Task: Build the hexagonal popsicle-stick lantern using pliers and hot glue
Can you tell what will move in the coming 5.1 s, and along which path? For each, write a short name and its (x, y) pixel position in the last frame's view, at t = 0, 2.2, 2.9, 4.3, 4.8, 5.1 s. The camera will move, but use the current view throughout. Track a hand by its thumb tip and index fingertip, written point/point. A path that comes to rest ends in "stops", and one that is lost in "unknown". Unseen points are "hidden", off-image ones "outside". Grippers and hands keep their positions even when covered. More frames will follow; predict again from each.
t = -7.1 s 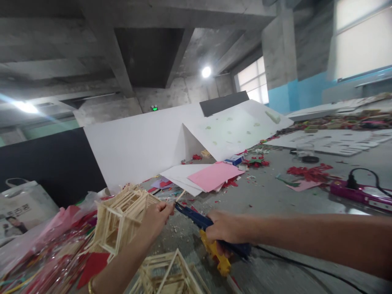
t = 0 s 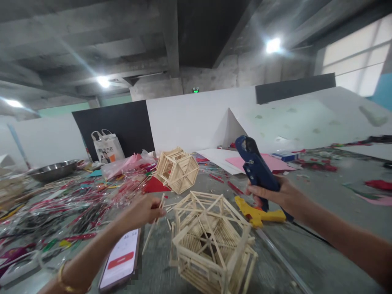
blue cutting pliers: (260, 174) hidden (266, 172) (261, 172) (255, 168) (250, 165)
left hand: (166, 210)/(158, 218) (177, 233)/(171, 239) (178, 235)/(172, 240) (157, 214)/(156, 219) (160, 209)/(158, 215) (163, 210)/(160, 213)

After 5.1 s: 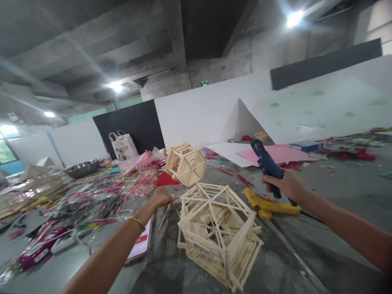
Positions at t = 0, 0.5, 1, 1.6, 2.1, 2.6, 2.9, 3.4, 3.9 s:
blue cutting pliers: (253, 154) (232, 144) (195, 174) (195, 179) (193, 177) (195, 188) (194, 186) (198, 164) (169, 168)
thin wooden stick: (166, 213) (184, 201) (207, 226) (206, 230) (206, 230) (206, 230) (202, 205) (152, 173) (146, 173)
left hand: (172, 201)/(169, 204) (180, 174)/(174, 184) (179, 187)/(179, 196) (183, 192)/(185, 195) (184, 190)/(184, 199) (168, 214)/(184, 204) (162, 208)/(173, 207) (154, 183)/(151, 188) (149, 181)/(147, 185)

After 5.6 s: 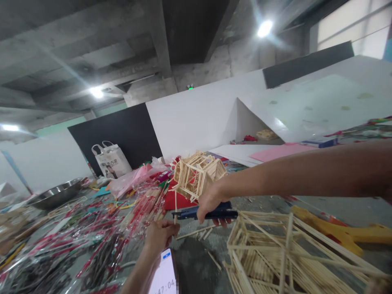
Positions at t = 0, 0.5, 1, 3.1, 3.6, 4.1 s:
blue cutting pliers: (202, 212) (202, 213) (202, 212) (214, 209) (210, 211) (209, 214)
thin wooden stick: (176, 207) (176, 208) (176, 208) (190, 209) (190, 210) (189, 215)
left hand: (179, 224)/(176, 233) (182, 224)/(176, 236) (181, 224)/(177, 235) (191, 226)/(190, 232) (185, 229)/(185, 237) (186, 234)/(184, 240)
right hand: (202, 225)/(213, 226) (201, 224)/(210, 224) (203, 224)/(211, 221) (212, 223)/(225, 218) (208, 232)/(218, 221) (211, 232)/(218, 220)

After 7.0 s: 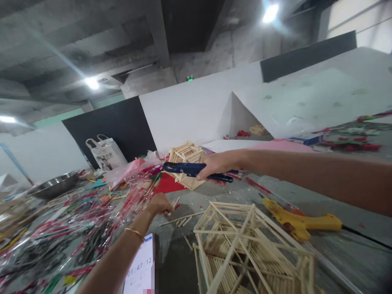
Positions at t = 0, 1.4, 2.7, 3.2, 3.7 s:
blue cutting pliers: (196, 170) (195, 175) (196, 175) (206, 183) (196, 192)
short wooden stick piece: (168, 212) hidden (169, 202) (161, 198) (161, 206)
left hand: (173, 211)/(168, 214) (174, 211)/(173, 215) (173, 207)/(171, 209) (167, 207)/(164, 206) (165, 213)/(163, 214)
right hand: (198, 181)/(208, 180) (198, 187)/(210, 185) (201, 188)/(212, 187) (210, 194)/(220, 193) (195, 206)/(208, 201)

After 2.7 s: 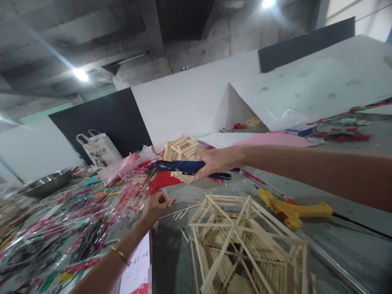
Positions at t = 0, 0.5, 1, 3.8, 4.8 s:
blue cutting pliers: (191, 168) (202, 176) (192, 186) (219, 178) (217, 157)
short wooden stick piece: (165, 196) (156, 193) (156, 200) hidden (157, 201)
long wooden stick: (179, 211) (179, 211) (179, 211) (179, 211) (168, 187)
left hand: (169, 201)/(167, 203) (163, 201)/(160, 201) (160, 208)/(158, 208) unknown
right hand: (196, 181)/(207, 180) (206, 188)/(216, 185) (190, 199)/(204, 194) (220, 187)/(229, 183) (215, 166)/(230, 168)

